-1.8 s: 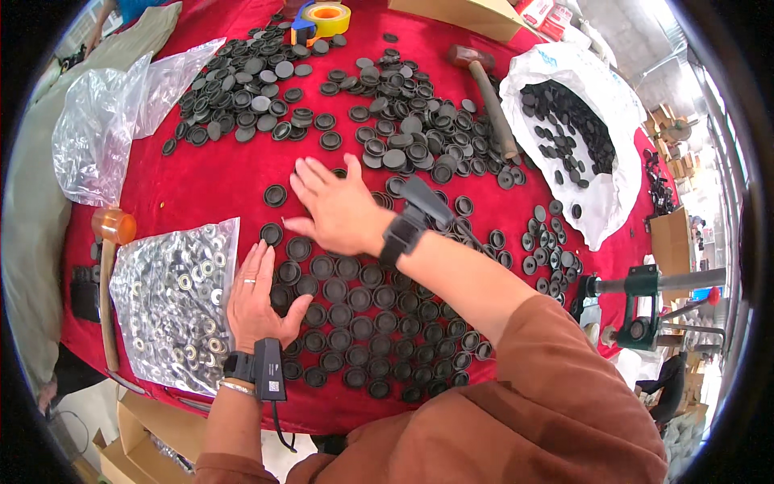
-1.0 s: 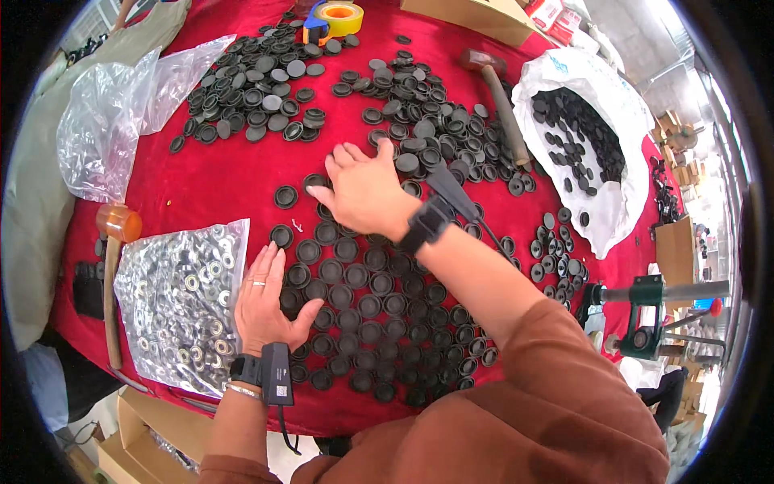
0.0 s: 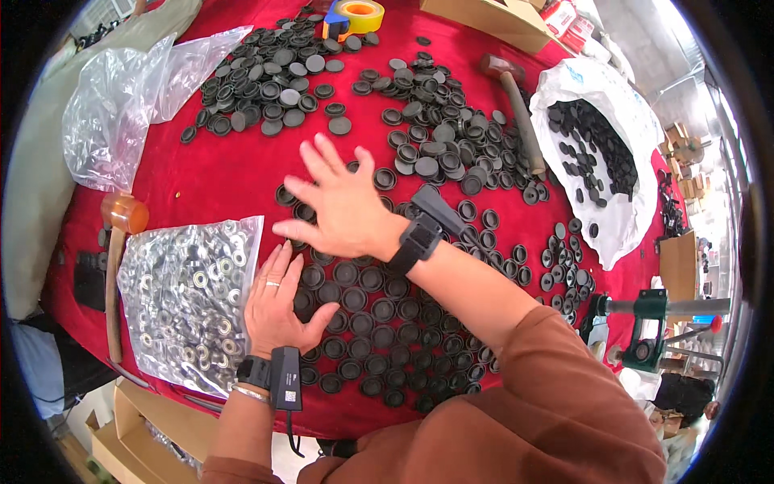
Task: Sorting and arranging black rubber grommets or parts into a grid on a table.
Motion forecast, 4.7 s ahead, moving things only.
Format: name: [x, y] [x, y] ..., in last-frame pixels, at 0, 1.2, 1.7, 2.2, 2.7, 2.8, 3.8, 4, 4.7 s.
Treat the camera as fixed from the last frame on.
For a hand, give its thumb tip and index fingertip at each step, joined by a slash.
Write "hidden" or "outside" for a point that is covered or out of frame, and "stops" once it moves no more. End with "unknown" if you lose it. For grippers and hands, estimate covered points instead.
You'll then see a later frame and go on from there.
right hand: [283, 234]/[297, 178] [326, 122]/[333, 102] [296, 195]/[317, 172] [404, 167]/[406, 156] [429, 171]/[431, 159] [405, 183]/[405, 163] [396, 131]/[397, 119] [383, 156]/[379, 143] [417, 163]/[420, 157]

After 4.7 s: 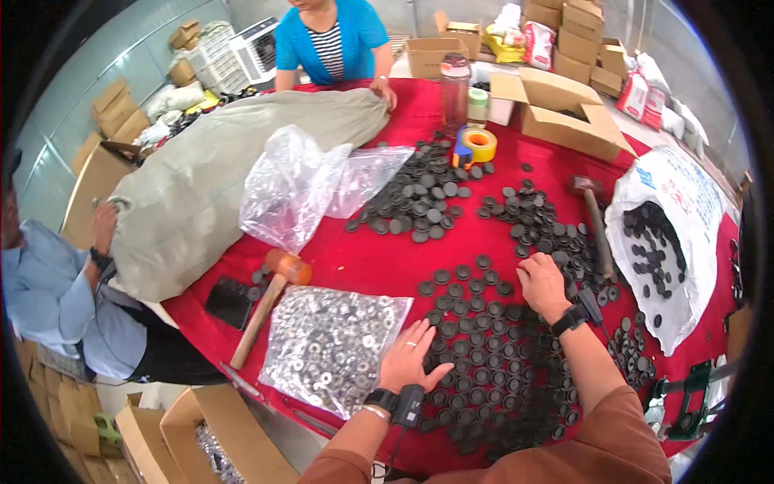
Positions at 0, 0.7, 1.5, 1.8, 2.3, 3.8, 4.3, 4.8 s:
clear empty plastic bags: [310, 184] [310, 184] [310, 184] [310, 184] [316, 140] outside outside outside
left hand: [449, 364]/[432, 327] [457, 357]/[438, 324] [341, 224]/[287, 185] [373, 170]/[341, 123] [294, 135]/[278, 129] outside outside outside
right hand: [519, 273]/[522, 268] [486, 377]/[484, 365] [565, 424]/[569, 408] [548, 435]/[552, 420] [542, 453]/[553, 434] outside outside outside

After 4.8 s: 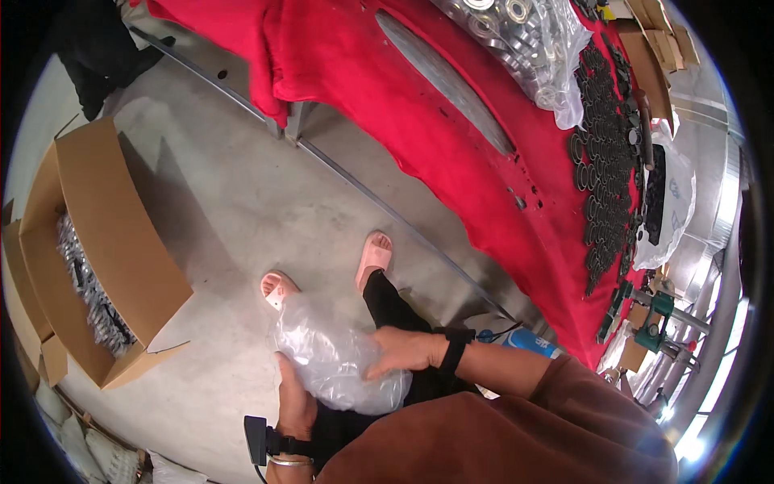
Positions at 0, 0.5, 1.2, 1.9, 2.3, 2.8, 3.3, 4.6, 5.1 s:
clear empty plastic bags: [335, 359] [339, 119] hidden hidden hidden hidden hidden hidden hidden
clear bag of metal washers: [526, 36] [526, 36] [526, 36] [526, 36] [526, 36] [526, 36] outside [596, 12] [596, 12]
round black rubber cap: hidden hidden hidden hidden hidden hidden hidden [624, 189] [627, 146]
left hand: [279, 351]/[302, 340] [338, 380]/[304, 367] [347, 376]/[312, 368] [303, 382]/[293, 377] [267, 366]/[263, 366] [544, 210]/[532, 186] [529, 68]/[515, 55] [590, 90]/[595, 82] [603, 129]/[615, 119]
right hand: [363, 381]/[347, 360] [342, 117]/[349, 104] [318, 131]/[322, 96] [398, 349]/[410, 350] [490, 352]/[481, 349] [647, 332]/[637, 334] [683, 271]/[667, 275] [621, 187]/[626, 186] [623, 151]/[629, 147]

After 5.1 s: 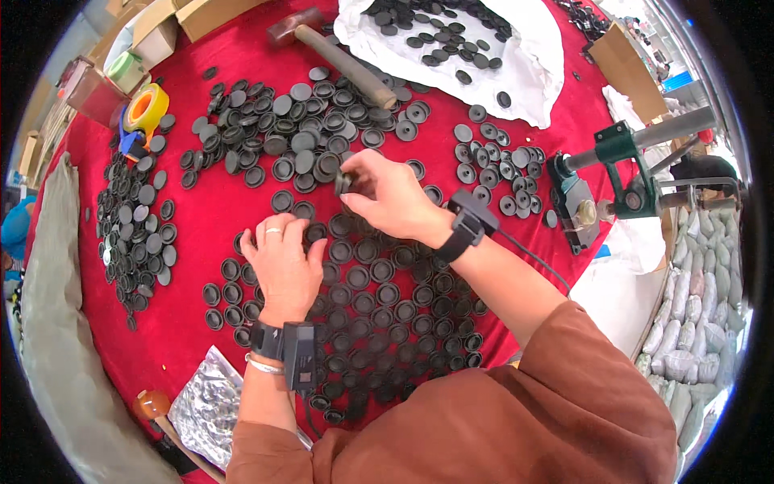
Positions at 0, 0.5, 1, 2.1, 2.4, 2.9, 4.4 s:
round black rubber cap: [345, 183] [374, 182] [403, 223] [331, 271] [407, 288] [517, 247] [532, 238]
left hand: [318, 244]/[303, 220] [253, 216]/[244, 203] [357, 254]/[352, 232] [311, 278]/[312, 258] [384, 297]/[389, 278] [362, 245]/[353, 232] [297, 203]/[283, 188]
right hand: [350, 198]/[346, 176] [373, 199]/[373, 167] [402, 213]/[399, 213] [341, 280]/[333, 261] [411, 293]/[398, 285] [520, 246]/[510, 239] [321, 182]/[323, 160]

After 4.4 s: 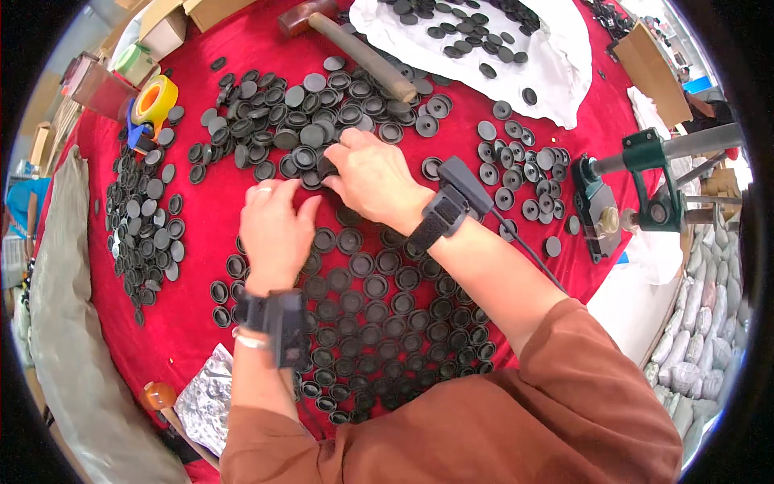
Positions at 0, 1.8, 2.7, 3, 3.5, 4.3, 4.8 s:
round black rubber cap: hidden hidden [351, 158] [352, 161] [367, 187] hidden hidden
round black rubber cap: hidden hidden [305, 168] [303, 178] [287, 192] hidden hidden
left hand: [308, 200]/[293, 185] [322, 214]/[303, 183] [307, 189]/[291, 166] [303, 180]/[295, 167] [283, 198]/[276, 186] [271, 188]/[262, 174] [299, 189]/[286, 157]
right hand: [333, 179]/[335, 156] [328, 163]/[337, 166] [449, 129]/[457, 126] [351, 167]/[358, 153] [387, 202]/[380, 193] [361, 192]/[374, 177] [324, 176]/[322, 158]

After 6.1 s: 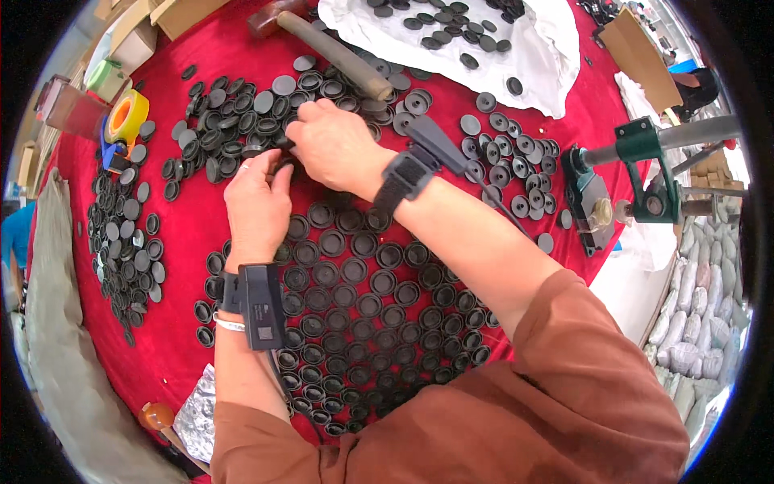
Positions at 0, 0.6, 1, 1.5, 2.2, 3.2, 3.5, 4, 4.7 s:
black rubber disc with center hole: hidden [402, 124] [402, 124] [402, 124] [400, 111] [408, 143] [422, 135] hidden hidden
left hand: [288, 165]/[282, 152] [290, 193]/[285, 169] [311, 207]/[294, 164] [350, 227]/[339, 182] unknown
right hand: [299, 148]/[299, 136] [341, 178]/[323, 162] [438, 146]/[419, 131] [386, 194]/[386, 169] [409, 116]/[409, 91] [412, 128]/[410, 125] [422, 143]/[423, 133] [412, 156]/[398, 141] [371, 123]/[382, 115]

